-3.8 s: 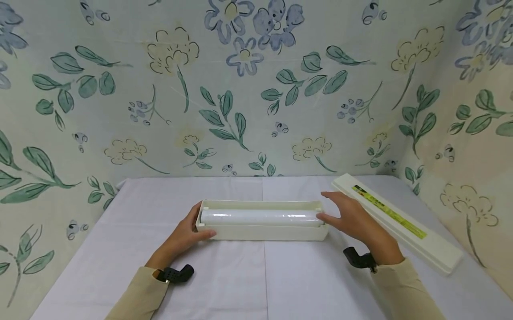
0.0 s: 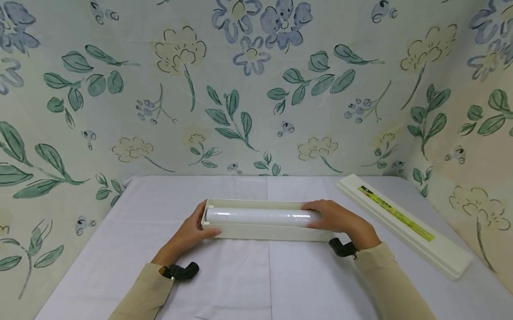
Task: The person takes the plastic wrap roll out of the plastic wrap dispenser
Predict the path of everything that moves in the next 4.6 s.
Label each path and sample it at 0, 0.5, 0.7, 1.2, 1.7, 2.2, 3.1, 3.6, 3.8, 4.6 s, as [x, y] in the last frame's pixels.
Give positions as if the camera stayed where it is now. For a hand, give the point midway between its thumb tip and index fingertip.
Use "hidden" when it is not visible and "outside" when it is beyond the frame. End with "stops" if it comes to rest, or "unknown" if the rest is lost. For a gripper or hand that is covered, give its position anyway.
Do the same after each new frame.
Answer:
white plastic wrap roll: [268, 216] [267, 216] [267, 216] [266, 215] [266, 213] [266, 212] [267, 210] [267, 210] [268, 210] [274, 207]
right hand: [308, 219] [306, 220] [306, 220] [305, 217] [306, 216] [307, 214] [305, 209] [305, 207] [306, 207] [312, 204]

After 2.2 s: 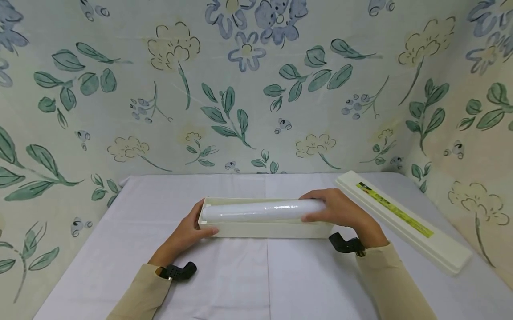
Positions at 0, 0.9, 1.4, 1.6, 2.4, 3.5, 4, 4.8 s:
white plastic wrap roll: [264, 211] [264, 209] [265, 209] [265, 209] [271, 206] [288, 199] [295, 193] [302, 187]
right hand: [304, 212] [303, 207] [302, 205] [303, 205] [310, 202] [328, 198] [335, 195] [342, 190]

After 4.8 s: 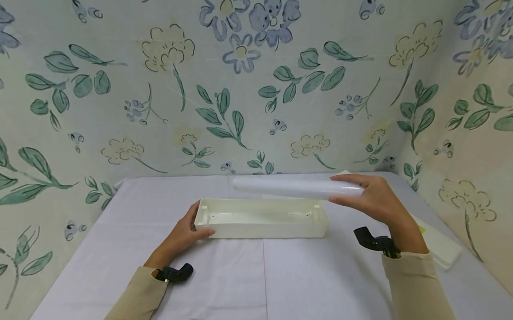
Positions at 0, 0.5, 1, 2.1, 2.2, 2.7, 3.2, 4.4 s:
white plastic wrap roll: [297, 187] [304, 184] [309, 183] [323, 178] [326, 178] [331, 179] [335, 181] [347, 182]
right hand: [336, 189] [341, 187] [344, 185] [357, 180] [358, 181] [362, 181] [366, 183] [378, 183]

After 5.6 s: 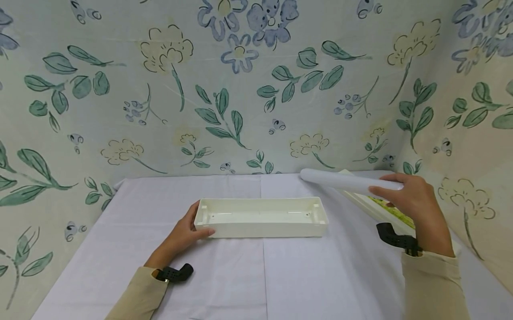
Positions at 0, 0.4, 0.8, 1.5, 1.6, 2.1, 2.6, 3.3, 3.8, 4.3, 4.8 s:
white plastic wrap roll: [351, 182] [351, 183] [350, 183] [351, 187] [351, 187] [351, 189] [351, 192] [352, 194] [350, 195] [349, 197] [348, 199]
right hand: [382, 184] [380, 186] [381, 189] [384, 194] [384, 195] [386, 198] [387, 203] [387, 206] [386, 210] [386, 214] [384, 219]

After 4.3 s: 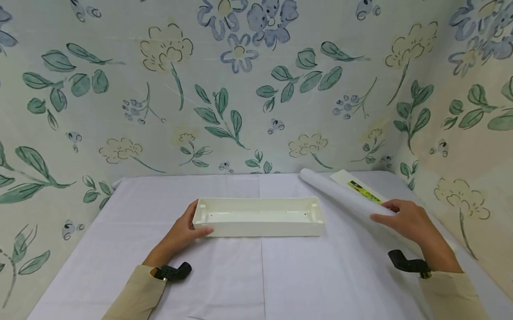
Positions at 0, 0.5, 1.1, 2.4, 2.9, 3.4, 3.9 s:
right hand: [383, 214] [381, 219] [380, 222] [379, 229] stops

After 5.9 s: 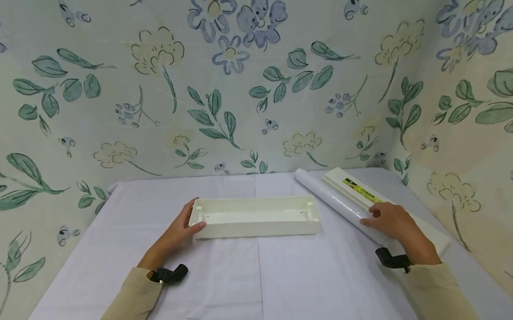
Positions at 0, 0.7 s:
right hand: [372, 220] [364, 211]

